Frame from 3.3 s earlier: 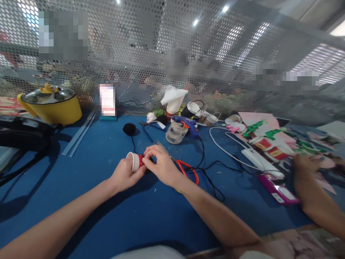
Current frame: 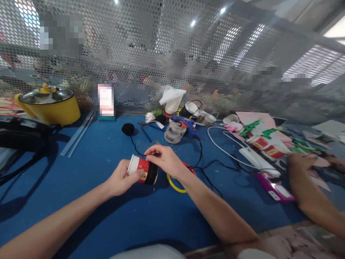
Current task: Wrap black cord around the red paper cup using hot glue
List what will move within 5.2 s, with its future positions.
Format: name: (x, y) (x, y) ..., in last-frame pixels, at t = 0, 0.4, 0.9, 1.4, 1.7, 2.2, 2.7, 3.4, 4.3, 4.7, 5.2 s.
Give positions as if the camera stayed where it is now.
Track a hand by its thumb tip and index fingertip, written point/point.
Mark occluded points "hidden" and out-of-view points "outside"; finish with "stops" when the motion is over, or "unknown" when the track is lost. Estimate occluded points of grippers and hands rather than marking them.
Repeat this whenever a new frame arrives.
red paper cup: (143, 170) (143, 170) (140, 162) (138, 165) (138, 167) (141, 171) (138, 167) stops
blue hot glue gun: (186, 124) (186, 124) (186, 124) (186, 124) (186, 124) (186, 124) (186, 124) (188, 119) (165, 166) stops
left hand: (145, 170)/(137, 178) (145, 170)/(138, 177) (141, 165)/(139, 171) (142, 155)/(141, 164) (142, 157)/(138, 167) (146, 165)/(139, 172) (141, 163)/(134, 171) (140, 163)/(133, 170) (140, 161)/(134, 167) stops
right hand: (148, 157)/(145, 156) (148, 158)/(145, 156) (153, 148)/(148, 149) (143, 177)/(146, 156) (146, 172)/(144, 157) (158, 167)/(142, 162) (168, 152)/(164, 152) (184, 123)/(185, 128) (162, 175)/(168, 184) (162, 175)/(162, 178) (162, 177)/(163, 179)

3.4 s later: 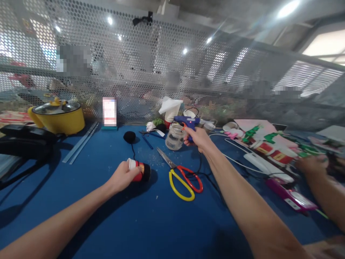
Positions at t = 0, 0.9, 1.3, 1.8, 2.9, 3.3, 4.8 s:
blue hot glue gun: (188, 124) (167, 170) (167, 172) (168, 173) (167, 173) (168, 174) (166, 167)
right hand: (183, 128)/(185, 132) (164, 178)/(171, 187) (164, 178)/(165, 182) (165, 180)/(166, 183) (165, 180)/(166, 183) (165, 181)/(165, 182) (163, 174)/(176, 186)

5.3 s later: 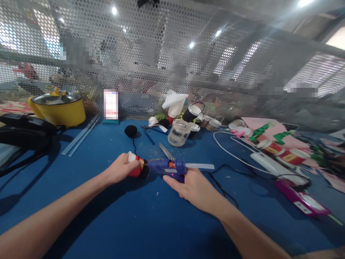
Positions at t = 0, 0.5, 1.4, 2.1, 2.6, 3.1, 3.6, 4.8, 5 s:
blue hot glue gun: (169, 168) (169, 165) (168, 163) (169, 164) (170, 167) (169, 171) (169, 163) (187, 127) (186, 126)
right hand: (167, 174)/(165, 178) (166, 173)/(169, 182) (165, 170)/(176, 184) (165, 172)/(178, 186) (166, 174)/(174, 187) (166, 178)/(171, 187) (165, 171)/(174, 182) (183, 121)/(182, 127) (191, 120)/(192, 129)

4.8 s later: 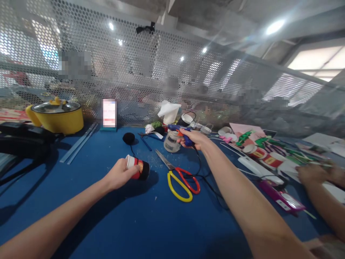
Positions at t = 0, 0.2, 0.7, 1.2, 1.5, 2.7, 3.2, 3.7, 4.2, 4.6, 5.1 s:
red paper cup: (138, 168) (138, 169) (142, 172) (144, 176) (143, 177) (147, 176) (147, 175) (144, 172) (138, 166) (143, 168) (143, 170)
ball of black cord: (129, 138) (129, 138) (129, 138) (133, 145) stops
left hand: (140, 166)/(131, 172) (139, 166)/(130, 173) (144, 178)/(137, 184) (146, 171)/(139, 177) (145, 169)/(140, 175) (148, 173)/(140, 182) (148, 176)/(139, 183) (147, 169)/(142, 174) (139, 159)/(138, 166) (147, 172)/(141, 180) (145, 156)/(145, 168)
right hand: (178, 129)/(177, 134) (185, 128)/(186, 136) (139, 152)/(141, 165) (151, 148)/(153, 151) (153, 147)/(155, 150) (149, 152)/(152, 155) (147, 157)/(150, 160) (149, 153)/(151, 157) (146, 166)/(149, 155) (153, 162)/(157, 168) (158, 164)/(157, 166)

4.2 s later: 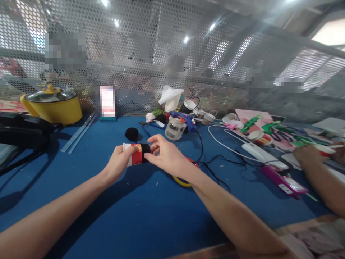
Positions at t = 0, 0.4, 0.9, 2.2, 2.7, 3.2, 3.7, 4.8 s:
red paper cup: (137, 154) (142, 156) (142, 158) (141, 161) stops
blue hot glue gun: (185, 119) (185, 119) (185, 119) (184, 121) (182, 129) (168, 156) (167, 160) (167, 159)
left hand: (138, 147)/(137, 154) (146, 160)/(141, 167) (144, 144)/(144, 156) (143, 151)/(131, 161) (142, 150)/(132, 160) (141, 148)/(139, 160) stops
right hand: (146, 154)/(148, 143) (153, 150)/(157, 155) (157, 151)/(157, 154) (181, 121)/(183, 126) (177, 140)/(173, 136) (165, 165)/(177, 178) (165, 167)/(176, 180) (165, 167)/(172, 178)

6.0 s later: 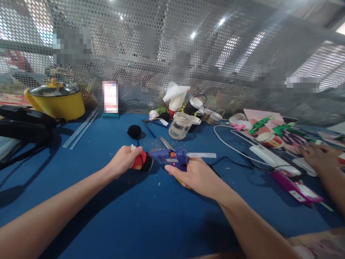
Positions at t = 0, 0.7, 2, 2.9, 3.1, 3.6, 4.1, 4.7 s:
red paper cup: (141, 160) (139, 160) (142, 161) (148, 162) (148, 164) (145, 164) (143, 163) (149, 166)
blue hot glue gun: (171, 158) (169, 163) hidden (191, 117) stops
left hand: (143, 148)/(138, 159) (142, 147)/(136, 159) (144, 148)/(135, 159) (151, 155)/(137, 166) (154, 160)/(140, 172) (152, 149)/(146, 161) (149, 149)/(142, 158) (152, 154)/(145, 165)

